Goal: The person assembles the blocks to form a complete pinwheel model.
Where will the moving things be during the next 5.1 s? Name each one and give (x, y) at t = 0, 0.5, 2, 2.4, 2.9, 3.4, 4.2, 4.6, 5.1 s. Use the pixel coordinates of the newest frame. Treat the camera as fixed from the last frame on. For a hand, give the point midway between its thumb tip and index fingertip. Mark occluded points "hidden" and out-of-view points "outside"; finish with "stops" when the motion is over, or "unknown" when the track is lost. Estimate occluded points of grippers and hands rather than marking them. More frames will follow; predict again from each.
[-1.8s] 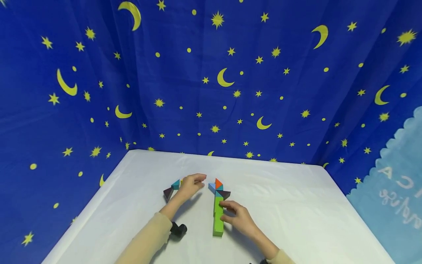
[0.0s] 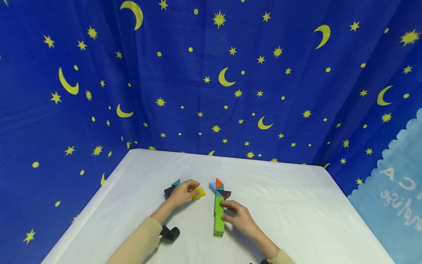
yellow triangular block: (199, 193) (201, 195) (208, 189) stops
teal triangular block: (177, 183) (177, 183) (177, 183) (177, 183) (177, 183) (177, 184) (186, 188) (186, 189) (183, 186)
left hand: (198, 188) (199, 190) (207, 187) (208, 187) (196, 177) (178, 178) (185, 180) (185, 179) (183, 184)

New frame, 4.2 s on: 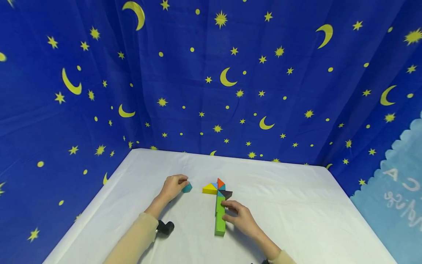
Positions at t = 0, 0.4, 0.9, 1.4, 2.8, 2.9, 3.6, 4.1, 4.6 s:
teal triangular block: (187, 188) (187, 189) (185, 185) (195, 190) (194, 188) (196, 189) (208, 197) (207, 198) (211, 195)
left hand: (186, 180) (186, 179) (185, 183) (192, 186) (191, 185) (193, 185) (204, 194) (202, 198) (207, 196)

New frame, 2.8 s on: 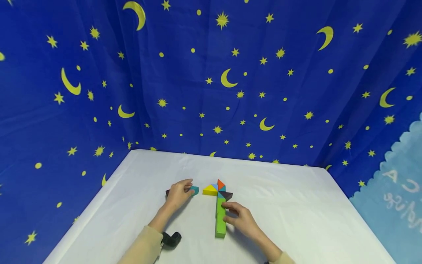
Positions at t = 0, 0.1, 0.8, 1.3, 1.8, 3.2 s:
teal triangular block: (194, 190) (196, 190) (208, 198) (207, 199) (212, 196) (213, 196)
left hand: (192, 186) (193, 186) (205, 195) (202, 200) (207, 198) (198, 192)

